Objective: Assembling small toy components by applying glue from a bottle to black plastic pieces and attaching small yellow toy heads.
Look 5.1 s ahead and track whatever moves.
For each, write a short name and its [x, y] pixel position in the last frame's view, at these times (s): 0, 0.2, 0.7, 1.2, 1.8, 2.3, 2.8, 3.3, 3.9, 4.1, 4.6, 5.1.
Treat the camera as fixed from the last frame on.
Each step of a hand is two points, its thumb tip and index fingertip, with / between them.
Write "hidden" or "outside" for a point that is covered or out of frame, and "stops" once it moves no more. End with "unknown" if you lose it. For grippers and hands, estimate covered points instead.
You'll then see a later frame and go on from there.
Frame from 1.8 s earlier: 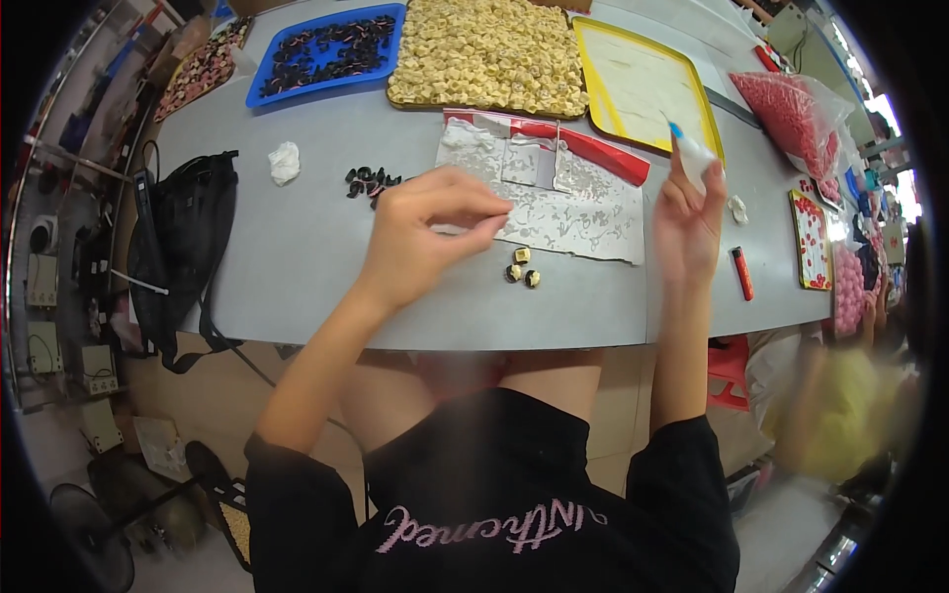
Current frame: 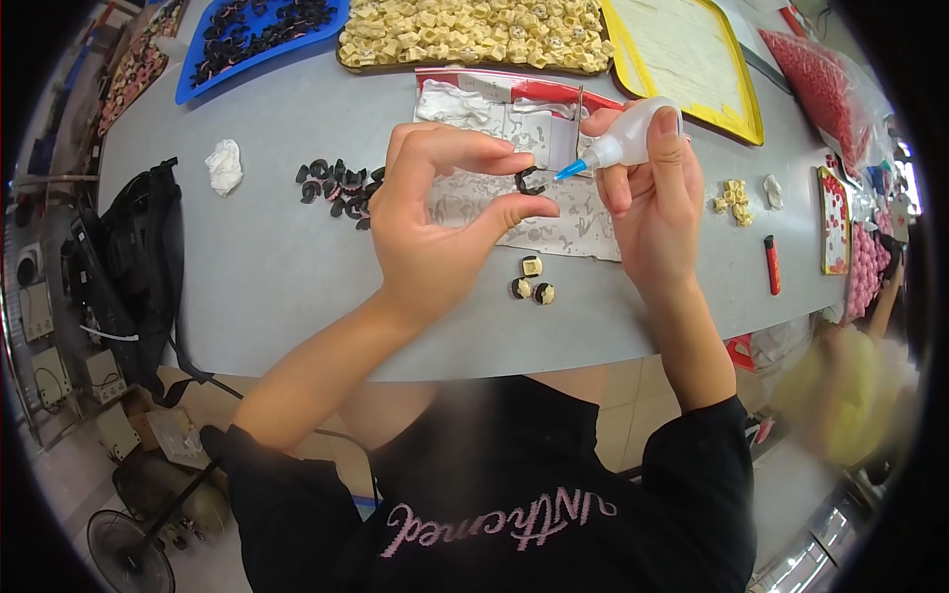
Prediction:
glue bottle with blue nozzle: [630, 135] [633, 136] [632, 134] [636, 135] [639, 130] [720, 127] [626, 223] [627, 233] stops
black curved plastic piece: [525, 181] [528, 182] [525, 181] [533, 192] [531, 189] [519, 174] [487, 165] [467, 154] [494, 166] [514, 192] [545, 248] [557, 271]
small yellow toy head: hidden hidden hidden hidden hidden hidden hidden hidden hidden [673, 232] [570, 251] [569, 273]
left hand: [532, 204]/[496, 150] [531, 205]/[496, 150] [531, 204]/[491, 149] [533, 212]/[500, 155] [544, 215]/[504, 158] [535, 202]/[482, 148] [504, 187]/[457, 145] [481, 172]/[446, 142] [507, 187]/[476, 157] [528, 208]/[500, 175] [546, 269]/[528, 229] [556, 286]/[549, 252]
right hand: [683, 111]/[620, 124] [684, 112]/[620, 126] [681, 111]/[620, 124] [686, 111]/[629, 122] [682, 107]/[627, 122] [773, 124]/[717, 106] [614, 248]/[636, 227] [705, 228]/[701, 206] [716, 226]/[723, 218] [677, 242]/[681, 230] [581, 262]/[584, 239] [579, 282]/[542, 265]

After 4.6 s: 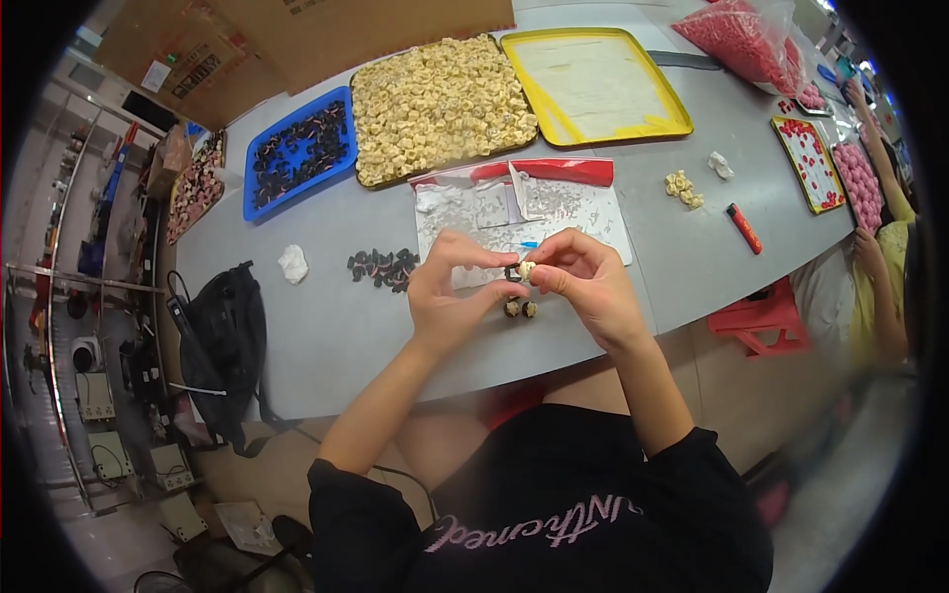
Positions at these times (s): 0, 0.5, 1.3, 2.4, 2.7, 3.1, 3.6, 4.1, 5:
black curved plastic piece: [510, 273] [519, 284] [541, 314] hidden hidden hidden [530, 312] [541, 314] [537, 300]
small yellow toy head: [526, 270] [528, 284] [549, 314] [557, 334] [559, 340] [559, 340] [539, 311] [545, 307] [542, 297]
left hand: [519, 289]/[490, 262] [527, 298]/[507, 272] [545, 319]/[541, 300] [557, 346]/[556, 321] [550, 352]/[555, 327] [553, 349]/[554, 326] [546, 325]/[537, 296] [538, 326]/[551, 287] [534, 300]/[561, 277]
right hand: [535, 275]/[536, 259] [532, 285]/[509, 284] [549, 319]/[531, 309] [564, 351]/[555, 332] [565, 357]/[558, 336] [565, 358]/[558, 336] [561, 324]/[561, 301] [545, 319]/[539, 287] [546, 303]/[540, 285]

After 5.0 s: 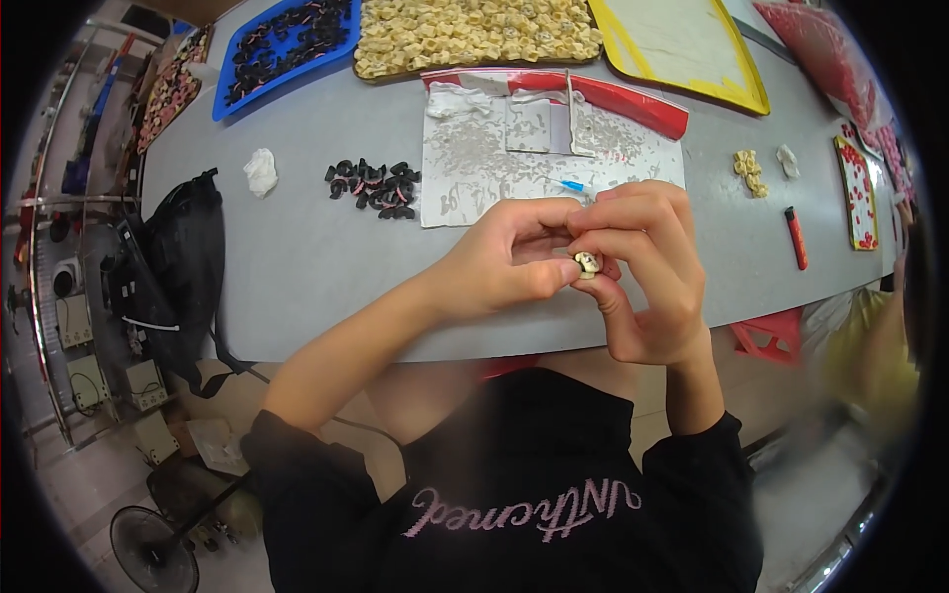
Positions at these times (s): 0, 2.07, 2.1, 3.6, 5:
glue bottle with blue nozzle: [595, 193] [595, 193] [595, 193] [595, 193] [632, 207]
small yellow toy head: [587, 264] [596, 236] [593, 236] [582, 264] [570, 258]
left hand: [579, 269]/[615, 242] [578, 245]/[593, 236] [576, 246]/[591, 237] [568, 254]/[568, 250] [557, 241]/[557, 228]
right hand: [587, 271]/[590, 248] [587, 245]/[576, 226] [587, 245]/[575, 226] [580, 276]/[556, 262] [619, 225]/[633, 183]

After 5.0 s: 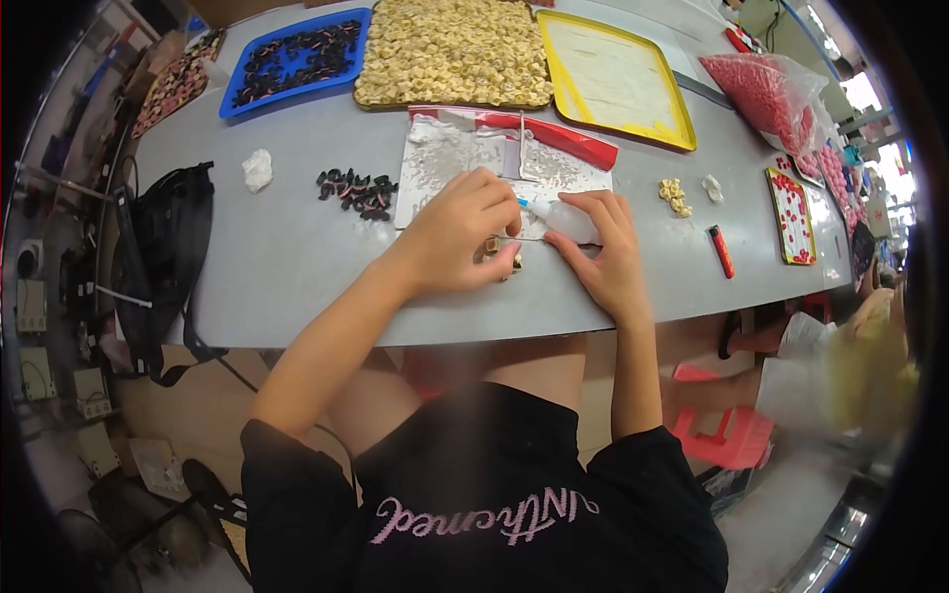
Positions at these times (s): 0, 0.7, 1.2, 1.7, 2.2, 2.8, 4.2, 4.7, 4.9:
glue bottle with blue nozzle: [568, 221] [612, 213] [600, 205] [612, 202] [610, 196] [604, 193] [627, 180] [611, 119] [589, 128]
black curved plastic piece: hidden hidden hidden hidden hidden hidden [384, 177] [510, 169] [505, 167]
left hand: [505, 244]/[506, 232] [324, 198]/[329, 173] [328, 197]/[329, 173] [344, 202]/[335, 173] [343, 192]/[342, 179] [348, 188]/[344, 173] [377, 185]/[376, 172] [515, 185]/[503, 152] [513, 183]/[487, 151]
right hand: [557, 237]/[569, 201] [588, 215]/[611, 190] [583, 215]/[609, 189] [599, 215]/[619, 191] [601, 207]/[618, 182] [599, 204]/[616, 179] [652, 178]/[629, 173] [642, 106]/[606, 105] [625, 108]/[587, 116]

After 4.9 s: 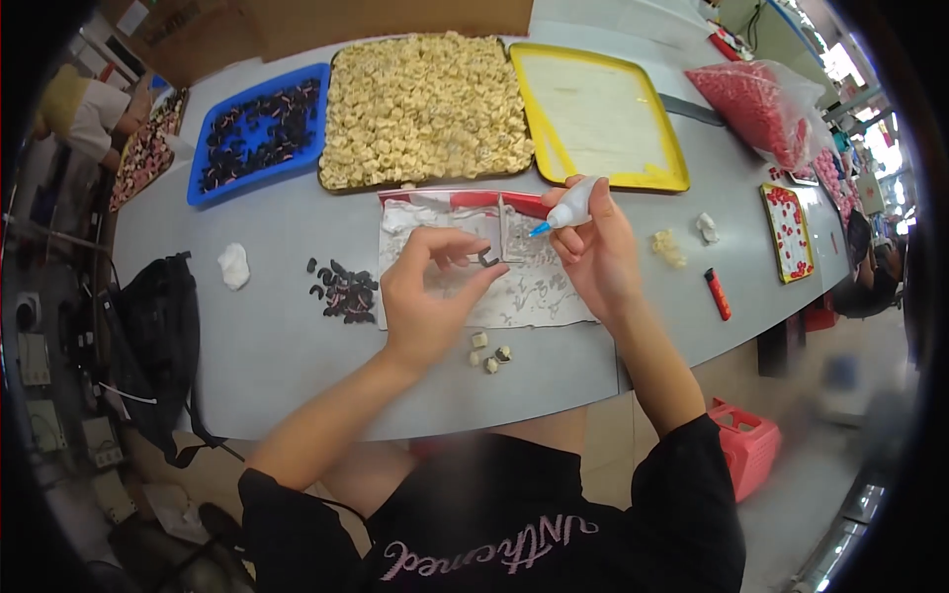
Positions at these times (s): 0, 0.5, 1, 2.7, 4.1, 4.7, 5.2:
glue bottle with blue nozzle: [575, 205] [563, 226] [564, 225] [564, 225] [569, 221] [635, 187] [583, 293]
black curved plastic piece: [486, 258] [490, 280] [490, 277] [492, 278] hidden [484, 264] [467, 235]
left hand: [496, 272]/[466, 243] [506, 295]/[470, 261] stops
right hand: [615, 178]/[573, 187] [595, 197]/[556, 212] [595, 198]/[558, 214] [592, 199]/[557, 216] [593, 193]/[559, 216] [676, 177]/[628, 173] [574, 303]/[589, 281]

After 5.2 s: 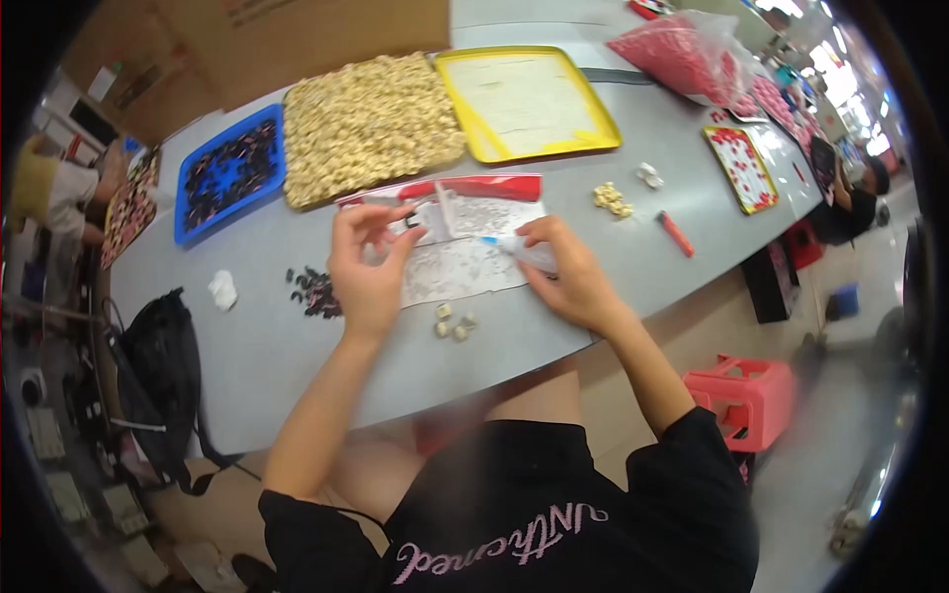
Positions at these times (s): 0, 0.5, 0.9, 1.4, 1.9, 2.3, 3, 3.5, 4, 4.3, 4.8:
black curved plastic piece: [412, 221] [433, 255] [455, 288] [480, 308] [482, 302] [481, 294] [497, 317] hidden hidden hidden [617, 422]
small yellow toy head: hidden hidden hidden [532, 277] [503, 299] [493, 289] [505, 312] [505, 316] [558, 362] [586, 385] [623, 418]
left hand: [418, 232]/[383, 217] [444, 262]/[404, 252] [468, 294]/[426, 290] [492, 319]/[452, 298] [493, 320]/[454, 293] [491, 305]/[465, 276] [500, 320]/[473, 306] [505, 320]/[483, 305] [525, 347]/[533, 340] [562, 389]/[596, 386] [612, 421]/[632, 406]
right hand: [528, 266]/[535, 241] [598, 201]/[614, 198] [597, 211]/[602, 201] [534, 293]/[541, 270] [502, 315]/[510, 293] [505, 304]/[506, 287] [505, 320]/[485, 310] [505, 327]/[489, 314] [541, 357]/[517, 343] [582, 402]/[564, 389] [626, 418]/[604, 413]

